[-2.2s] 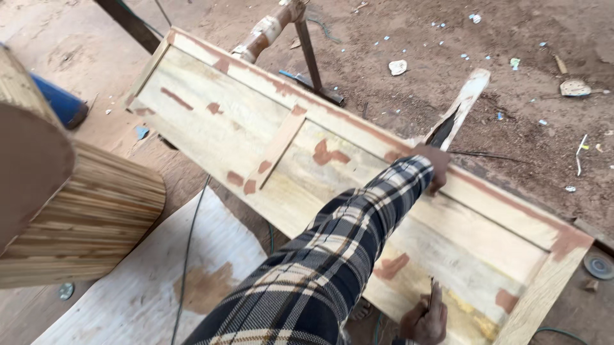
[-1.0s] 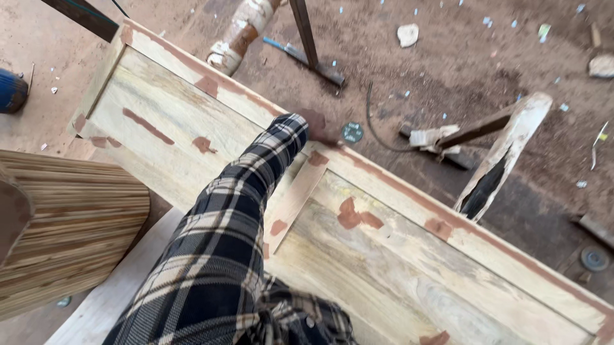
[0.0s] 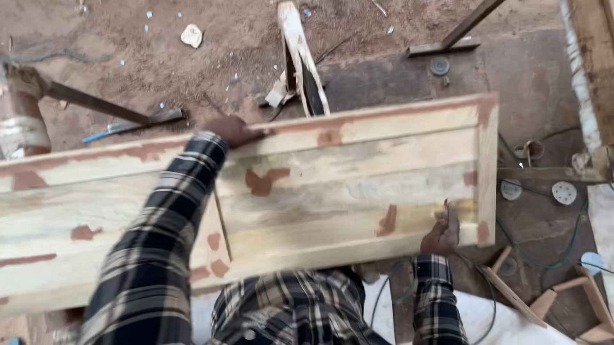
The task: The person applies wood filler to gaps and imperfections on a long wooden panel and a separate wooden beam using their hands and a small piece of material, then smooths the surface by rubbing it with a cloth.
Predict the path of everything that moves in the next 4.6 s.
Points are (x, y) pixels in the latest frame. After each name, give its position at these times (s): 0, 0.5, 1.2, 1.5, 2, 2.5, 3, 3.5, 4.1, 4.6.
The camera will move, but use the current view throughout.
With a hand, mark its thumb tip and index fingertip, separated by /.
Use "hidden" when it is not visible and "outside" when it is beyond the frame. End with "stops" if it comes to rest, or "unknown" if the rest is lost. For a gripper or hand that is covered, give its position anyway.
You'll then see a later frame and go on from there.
long wooden door panel: (240, 206) (316, 194) (339, 205) (368, 206) (471, 219) (498, 214) (500, 208) (494, 205) (486, 206) (478, 205)
small metal putty scraper: (447, 211) outside (593, 249) (563, 274) (527, 249) (528, 240) (516, 235) (565, 249) (578, 247) (581, 245)
left hand: (271, 135)/(245, 135) (281, 186)/(243, 168) (322, 232)/(285, 208) (337, 241)/(308, 213) (470, 241)/(462, 214) (502, 238)/(501, 216) (517, 252)/(508, 229) (514, 245)/(501, 225) (508, 249)/(498, 229) (500, 255)/(496, 228)
right hand: (451, 216)/(451, 205) outside (585, 256)/(595, 251) (569, 282)/(570, 271) (538, 253)/(526, 242) (533, 242)/(519, 233) (520, 238)/(506, 232) (571, 249)/(553, 245) (580, 249)/(566, 239) (581, 249)/(568, 242)

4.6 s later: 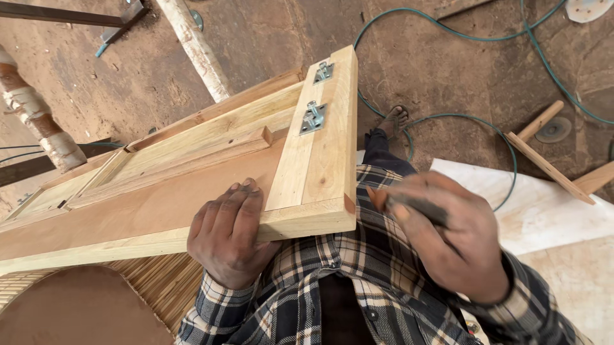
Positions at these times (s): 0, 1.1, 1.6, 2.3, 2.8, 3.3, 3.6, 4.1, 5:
long wooden door panel: (173, 182) (167, 188) (124, 245) (78, 258) (83, 245) (80, 250) (84, 247) (90, 247) (100, 230)
small metal putty scraper: (405, 204) (381, 220) (406, 273) (137, 310) (115, 332) (138, 311) outside (116, 325) outside
left hand: (285, 219)/(257, 191) (284, 213)/(255, 187) (256, 230)/(218, 197) (143, 260)/(110, 246) (139, 253)/(114, 234) (133, 258)/(108, 238) (136, 256)/(113, 237) (133, 260)/(112, 242) (113, 238)/(83, 222)
right hand: (395, 213)/(381, 199) (378, 224)/(363, 208) (406, 284)/(389, 251) (155, 331)/(112, 307) (124, 337)/(104, 322) (137, 312)/(137, 298) outside (114, 336)/(113, 313) (88, 342)/(94, 316)

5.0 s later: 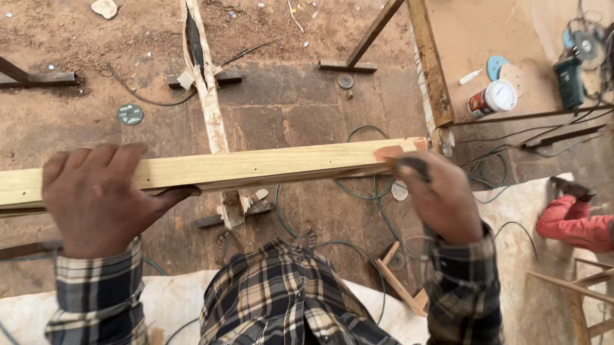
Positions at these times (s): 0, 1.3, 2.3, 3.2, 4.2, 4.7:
long wooden door panel: (168, 174) (162, 162) (187, 159) (188, 174) (79, 192) (79, 184)
small metal putty scraper: (408, 166) (344, 153) (398, 164) (396, 179) (319, 168) (281, 182)
left hand: (194, 187)/(133, 158) (199, 180)/(136, 167) (192, 183)/(134, 161) (197, 190)/(140, 173) (228, 193)/(169, 180) (220, 193)/(167, 164)
right hand: (401, 166)/(396, 159) (347, 159)/(350, 146) (409, 168)/(398, 159) (396, 178)/(392, 166) (325, 172)/(324, 157) (286, 189)/(281, 174)

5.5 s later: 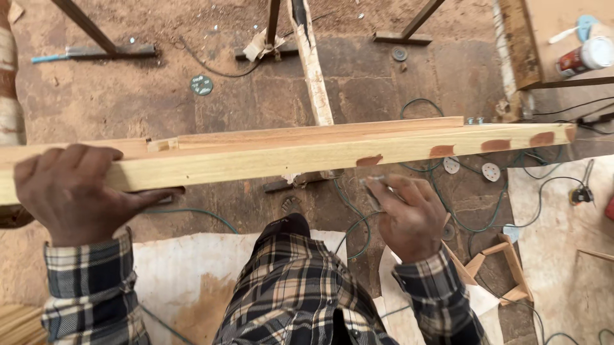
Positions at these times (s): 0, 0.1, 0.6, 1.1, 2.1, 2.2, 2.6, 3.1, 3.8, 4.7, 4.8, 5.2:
long wooden door panel: (206, 159) (198, 158) (183, 153) (183, 157) (190, 152) (192, 151) (195, 151) (209, 149) (202, 151) (165, 148) (160, 146) (140, 139)
small metal putty scraper: (372, 192) (381, 182) (338, 184) (331, 203) (333, 158) (333, 153) (311, 159) (313, 189) (260, 182) (178, 178) (173, 172) (172, 187)
left hand: (170, 186)/(106, 165) (166, 186)/(102, 166) (163, 184)/(102, 171) (143, 185)/(86, 164) (107, 182)/(42, 162) (108, 185)/(42, 164) (111, 186)/(45, 171) (63, 183)/outside (41, 185)/outside (51, 186)/outside (49, 186)/outside (42, 179)/outside
right hand: (384, 187)/(376, 176) (383, 184)/(381, 172) (341, 183)/(347, 175) (329, 202)/(325, 187) (336, 167)/(338, 150) (337, 160)/(340, 143) (312, 169)/(316, 153) (308, 191)/(306, 176) (270, 180)/(269, 169) (185, 177)/(184, 161) (183, 180)/(175, 162) (177, 180)/(172, 168)

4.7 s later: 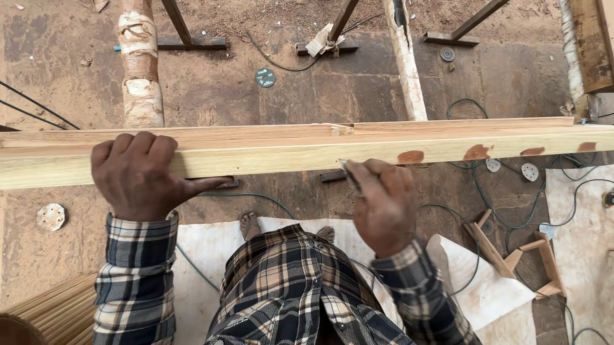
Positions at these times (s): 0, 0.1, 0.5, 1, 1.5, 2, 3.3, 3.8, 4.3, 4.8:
long wooden door panel: (321, 148) (321, 146) (312, 139) (301, 137) (299, 126) (266, 139) (252, 116) (258, 105) stops
small metal putty scraper: (350, 175) (342, 171) (345, 184) (338, 149) (302, 197) (347, 207) (316, 136) (334, 109) (306, 112) (300, 148)
left hand: (227, 179)/(166, 163) (227, 179)/(166, 163) (226, 173)/(165, 157) (223, 167)/(161, 157) (212, 159)/(154, 141) (162, 155)/(102, 121) (53, 166)/(39, 126) (57, 157)/(38, 120) (63, 153)/(43, 115) (67, 153)/(44, 115)
right hand: (358, 176)/(356, 161) (350, 177)/(346, 161) (347, 178)/(346, 167) (339, 154)/(342, 141) (304, 200)/(300, 189) (348, 212)/(341, 200) (313, 144)/(314, 128) (334, 119)/(336, 102) (313, 123)/(308, 102) (294, 144)/(291, 138)

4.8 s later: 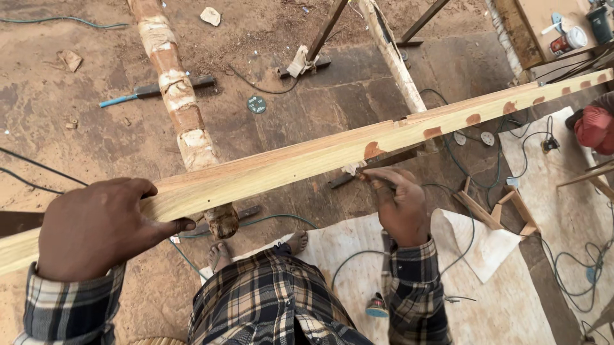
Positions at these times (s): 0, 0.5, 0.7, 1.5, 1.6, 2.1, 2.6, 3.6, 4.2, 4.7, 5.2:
long wooden door panel: (336, 151) (338, 147) (338, 146) (313, 156) (310, 157) (312, 155) (324, 148) (330, 129) (283, 130) (286, 129) (282, 134)
small metal putty scraper: (378, 179) (388, 152) (384, 157) (313, 183) (319, 189) (325, 162) (314, 184) (336, 192) (298, 171) (264, 176) (266, 163)
left hand: (190, 231)/(147, 202) (192, 225)/(153, 198) (193, 227)/(150, 199) (200, 224)/(159, 208) (201, 223)/(158, 208) (205, 211)/(158, 210) (211, 219)/(167, 203) (132, 217)/(123, 161) (114, 225)/(106, 179) (101, 219)/(87, 181) (106, 222)/(90, 181)
right hand: (373, 178)/(366, 173) (400, 150)/(386, 141) (397, 159)/(381, 146) (315, 180)/(311, 172) (319, 186)/(316, 179) (331, 167)/(328, 154) (317, 181)/(312, 173) (329, 196)/(320, 187) (293, 165)/(293, 156) (274, 178)/(265, 165) (275, 172)/(275, 153)

